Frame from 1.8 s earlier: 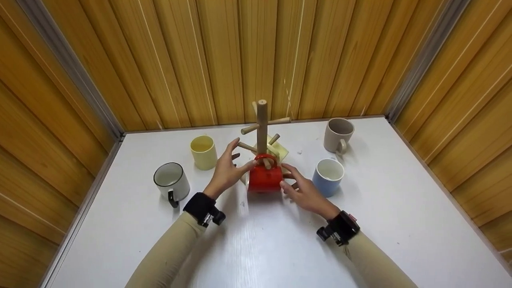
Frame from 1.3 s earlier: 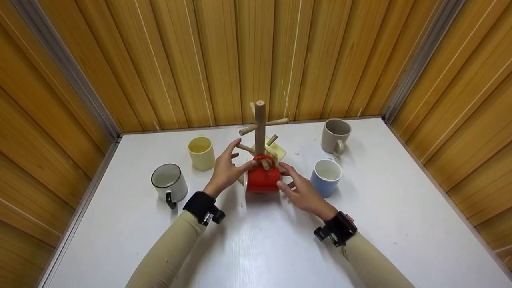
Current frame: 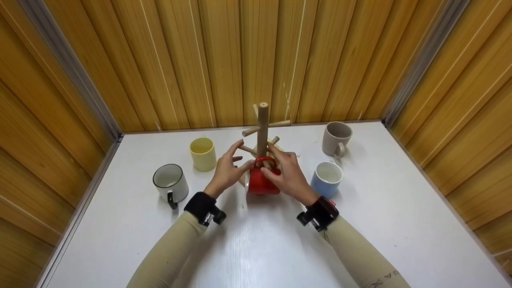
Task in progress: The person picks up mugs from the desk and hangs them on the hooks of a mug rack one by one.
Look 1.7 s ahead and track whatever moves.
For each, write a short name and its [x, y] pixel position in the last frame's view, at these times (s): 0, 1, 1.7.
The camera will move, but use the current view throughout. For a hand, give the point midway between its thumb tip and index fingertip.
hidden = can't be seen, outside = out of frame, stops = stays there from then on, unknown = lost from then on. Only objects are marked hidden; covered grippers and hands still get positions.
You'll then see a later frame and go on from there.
red mug: [262, 181] [265, 179] [274, 178]
pale yellow mug: [273, 151] [257, 151] [251, 152]
left hand: [253, 153] [250, 156] [251, 169]
right hand: [268, 157] [271, 157] [282, 157]

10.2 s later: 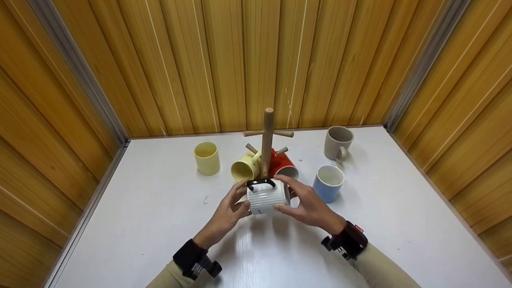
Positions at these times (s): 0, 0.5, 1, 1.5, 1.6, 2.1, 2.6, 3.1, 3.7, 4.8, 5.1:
left hand: [255, 192] [266, 197] [267, 194] [265, 191] [265, 190] [266, 188] [265, 188] [264, 188] [263, 189] [262, 188] [259, 187]

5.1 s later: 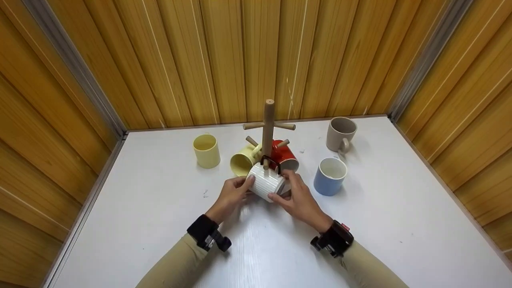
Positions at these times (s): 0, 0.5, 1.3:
left hand: [260, 181] [255, 181] [261, 159]

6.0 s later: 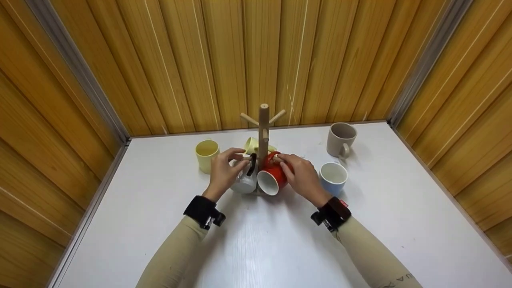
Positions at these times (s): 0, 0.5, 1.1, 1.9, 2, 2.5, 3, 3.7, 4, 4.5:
light blue mug: [333, 178] [333, 178] [333, 178] [333, 178] [333, 178] [333, 178] [333, 178] [324, 189] [320, 184] [308, 177]
left hand: [251, 159] [251, 162] [251, 162] [249, 162] [248, 162] [243, 164] [240, 167] [241, 168] [243, 170] [254, 174]
right hand: [283, 162] [283, 162] [283, 162] [302, 163] [307, 164] [321, 173] [323, 175] [325, 174] [326, 170] [315, 167]

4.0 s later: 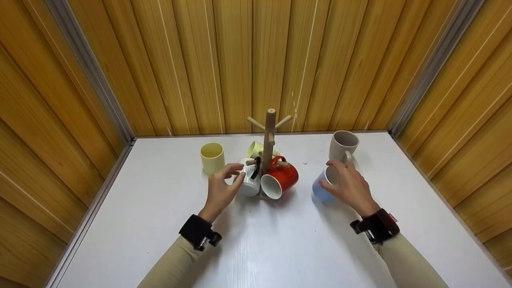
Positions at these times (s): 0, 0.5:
light blue mug: [326, 186] [317, 177]
left hand: [248, 172] [259, 176]
right hand: [329, 176] [319, 172]

